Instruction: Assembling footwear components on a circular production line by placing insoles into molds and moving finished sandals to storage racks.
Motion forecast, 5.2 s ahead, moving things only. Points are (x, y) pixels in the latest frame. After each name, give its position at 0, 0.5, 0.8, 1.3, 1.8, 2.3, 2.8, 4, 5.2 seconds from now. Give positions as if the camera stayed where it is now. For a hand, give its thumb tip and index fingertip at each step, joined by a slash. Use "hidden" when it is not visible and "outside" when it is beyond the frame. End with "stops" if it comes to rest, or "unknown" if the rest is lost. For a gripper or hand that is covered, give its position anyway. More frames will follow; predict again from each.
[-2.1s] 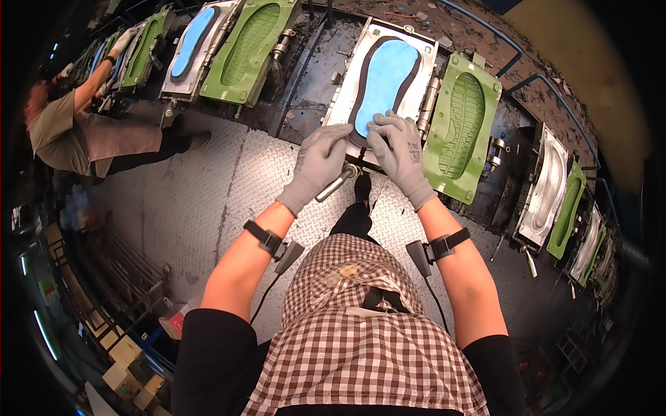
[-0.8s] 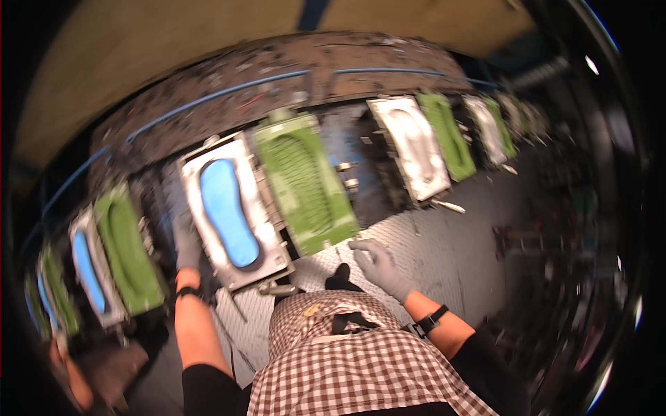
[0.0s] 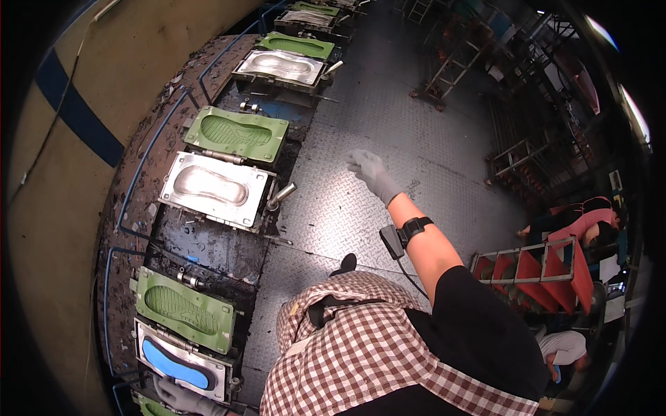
left hand: (161, 371)/(155, 366) (452, 148)/(444, 129) (475, 142)/(467, 134) (466, 100)/(461, 98) (458, 68)/(457, 71) (466, 52)/(465, 56) (469, 47)/(468, 50) (433, 22)/(434, 25) (452, 12)/(455, 14)
right hand: (360, 152)/(355, 153) (405, 86)/(400, 88) (437, 101)/(436, 104) (447, 85)/(448, 88) (429, 81)/(428, 83) (446, 56)/(444, 58) (450, 58)/(446, 58) (421, 40)/(420, 43) outside

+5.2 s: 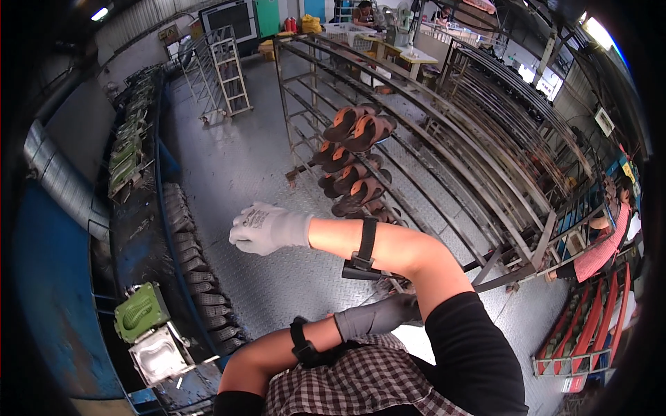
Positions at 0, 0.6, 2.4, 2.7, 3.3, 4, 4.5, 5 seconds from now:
pair of dark brown sandals on lasts: (394, 289) (394, 289) (394, 289) (394, 289) (394, 289) (399, 283) (337, 209) (304, 179)
pair of brown sandals with orange lining: (356, 185) (356, 185) (312, 119) (304, 112) stops
left hand: (418, 320)/(430, 315) (231, 275)/(230, 271) (197, 218)/(200, 224) (199, 220)/(203, 227) (277, 222)/(281, 226) (279, 209)/(291, 218) (284, 203)/(292, 211) (273, 203)/(280, 210)
right hand: (240, 247)/(241, 244) (378, 274)/(377, 278) (316, 133)/(320, 134) (277, 178)/(281, 177) (351, 276)/(352, 279) (392, 287)/(386, 289) (349, 210)/(351, 210) (307, 200)/(305, 200)

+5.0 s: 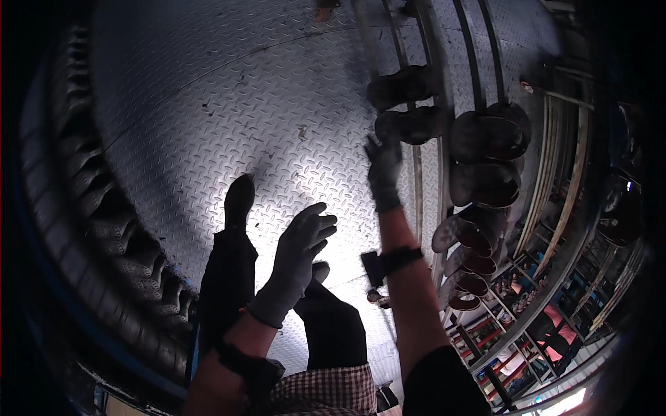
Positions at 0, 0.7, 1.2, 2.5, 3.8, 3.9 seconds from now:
left hand: (340, 213)/(349, 206) (314, 262)/(317, 243) (127, 216)/(139, 200) unknown
right hand: (411, 148)/(405, 139) (403, 303)/(400, 292) outside unknown

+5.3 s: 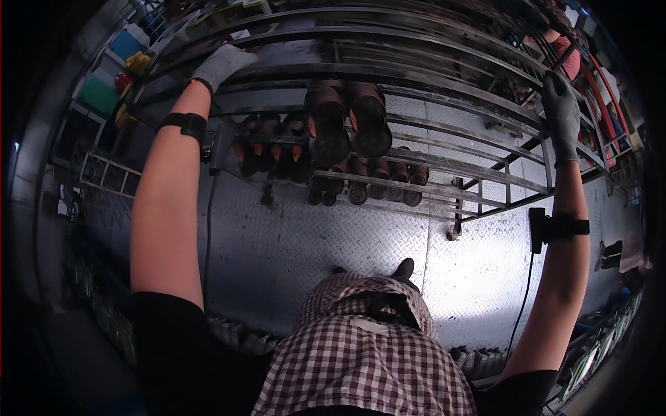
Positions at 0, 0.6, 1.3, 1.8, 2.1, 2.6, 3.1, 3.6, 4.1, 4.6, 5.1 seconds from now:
left hand: (257, 62)/(249, 60) (240, 49)/(236, 57) (257, 60)/(252, 60) (266, 57)/(257, 59) (265, 56)/(256, 59) (261, 57)/(254, 59) (258, 56)/(251, 58) (261, 55)/(253, 56) (261, 54)/(253, 56) (262, 54)/(254, 55) (236, 44)/(234, 47)
right hand: (546, 78)/(550, 74) (531, 88)/(532, 71) (537, 92)/(535, 75) (541, 92)/(539, 79) (542, 91)/(538, 78) (543, 92)/(538, 79) (543, 90)/(539, 80) (543, 91)/(540, 81) (544, 90)/(540, 79) (545, 91)/(541, 81) (559, 109)/(560, 91)

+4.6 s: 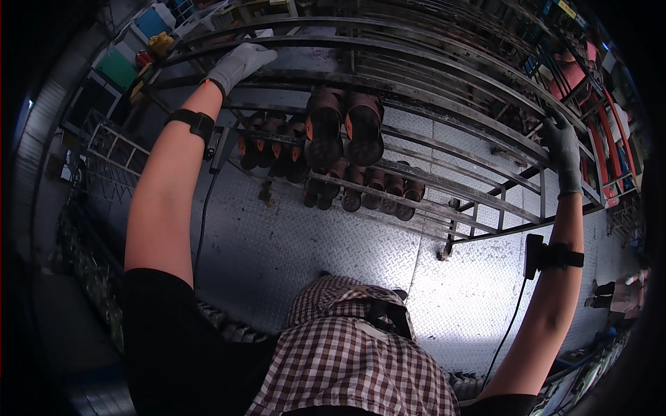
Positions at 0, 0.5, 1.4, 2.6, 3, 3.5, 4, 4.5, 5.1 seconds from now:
left hand: (273, 56)/(267, 56) (249, 44)/(248, 46) (416, 257)/(411, 255) (470, 241)/(466, 245) (549, 158)/(541, 154) (570, 115)/(568, 107) (572, 115)/(567, 112) (565, 129)/(560, 124) (564, 118)/(560, 112)
right hand: (546, 119)/(545, 110) (556, 138)/(560, 120) (442, 358)/(437, 354) (555, 254)/(551, 255) (564, 214)/(561, 214) (559, 177)/(556, 179) (540, 159)/(536, 156) (514, 148)/(512, 145) (527, 157)/(524, 156)

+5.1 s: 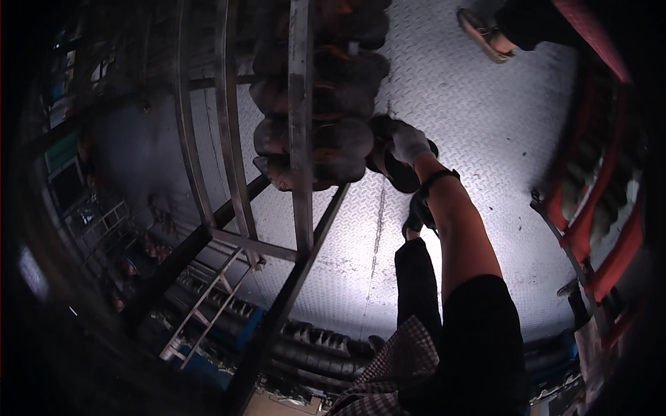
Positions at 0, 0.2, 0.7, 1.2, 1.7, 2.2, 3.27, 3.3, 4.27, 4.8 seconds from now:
pair of brown cross-strap sandals on lasts: (395, 154) (463, 217) (432, 362) outside (239, 401) (226, 372) (163, 279) (163, 275) (147, 260) (147, 260)
left hand: (214, 292)/(197, 269) (210, 330)/(185, 309) outside outside (258, 400)/(260, 393) (259, 385)/(259, 381) (189, 353)/(190, 349) (187, 352)/(189, 348) (165, 332)/(166, 327) (145, 326)/(143, 321)
right hand: (394, 145)/(394, 135) (457, 200)/(460, 191) (449, 320)/(457, 305) outside (246, 395)/(238, 393) (224, 362)/(221, 356) (174, 273)/(175, 265) (174, 268)/(175, 260) (164, 289)/(165, 283) (102, 342)/(99, 341)

